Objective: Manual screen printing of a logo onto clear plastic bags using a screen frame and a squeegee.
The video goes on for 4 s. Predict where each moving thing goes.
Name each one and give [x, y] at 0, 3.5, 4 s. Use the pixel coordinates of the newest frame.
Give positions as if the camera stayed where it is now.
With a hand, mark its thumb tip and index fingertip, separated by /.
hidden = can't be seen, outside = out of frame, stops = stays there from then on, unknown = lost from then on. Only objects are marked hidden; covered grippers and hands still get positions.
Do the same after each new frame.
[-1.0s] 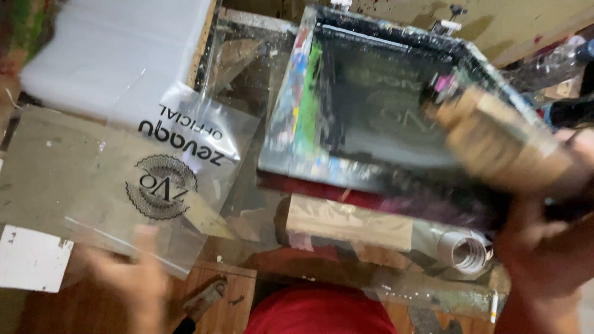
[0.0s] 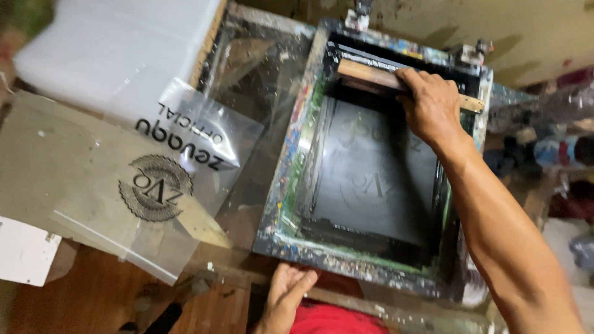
wooden squeegee: [408, 85] hidden [384, 231]
left hand: [311, 275]/[297, 278] [97, 234]/[52, 222] [295, 258]/[285, 270]

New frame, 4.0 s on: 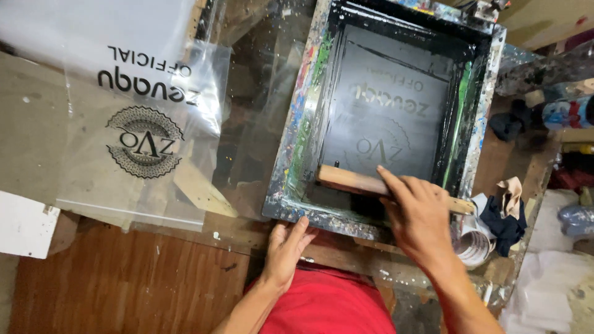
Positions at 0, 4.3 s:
left hand: [302, 220]/[292, 232] outside

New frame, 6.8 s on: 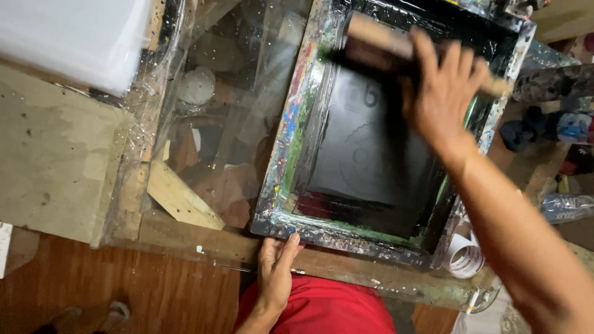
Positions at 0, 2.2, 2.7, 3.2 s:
wooden squeegee: [425, 58] hidden [458, 254] [392, 218]
paint-stained screen printing frame: [390, 125] hidden [415, 156] [398, 137]
clear plastic bag: hidden [125, 165] [134, 193] [134, 193]
left hand: [293, 238]/[294, 234] outside [318, 275]/[312, 265] [301, 241]/[290, 252]

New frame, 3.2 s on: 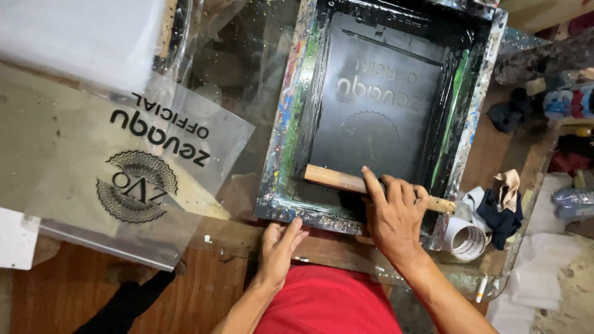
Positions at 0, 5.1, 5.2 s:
wooden squeegee: [379, 189] hidden [506, 142]
paint-stained screen printing frame: [381, 116] [427, 73] [403, 92]
left hand: [296, 221]/[287, 232] [120, 258]/[103, 229] [250, 266]/[241, 207]
right hand: [370, 193]/[367, 168] [565, 161]/[542, 136] [540, 183]/[555, 166]

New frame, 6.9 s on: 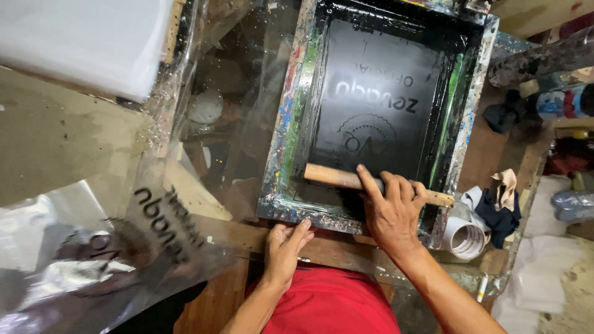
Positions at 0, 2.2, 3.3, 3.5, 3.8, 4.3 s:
wooden squeegee: [379, 186] hidden hidden [473, 162] [400, 200] [377, 184]
paint-stained screen printing frame: [379, 116] hidden hidden [390, 108] [374, 132] [375, 114]
clear plastic bag: hidden [370, 146] [25, 157] [10, 170] stops
left hand: [307, 222]/[295, 233] [311, 201]/[319, 202] outside [156, 241]/[143, 213] [291, 237]/[280, 237] [291, 223]/[283, 229]

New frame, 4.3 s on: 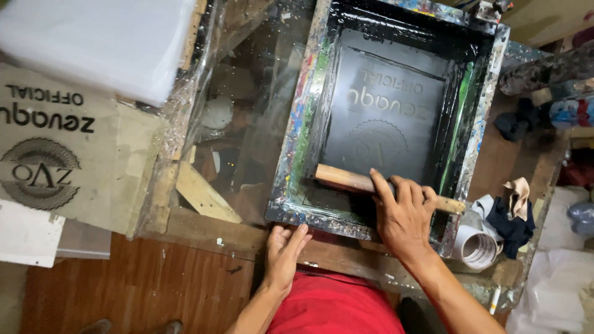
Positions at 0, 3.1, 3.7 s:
wooden squeegee: [390, 189] hidden [442, 136]
clear plastic bag: hidden [166, 172] [77, 266]
left hand: [303, 227]/[295, 232] [60, 226]/[21, 224] [316, 247]/[290, 251]

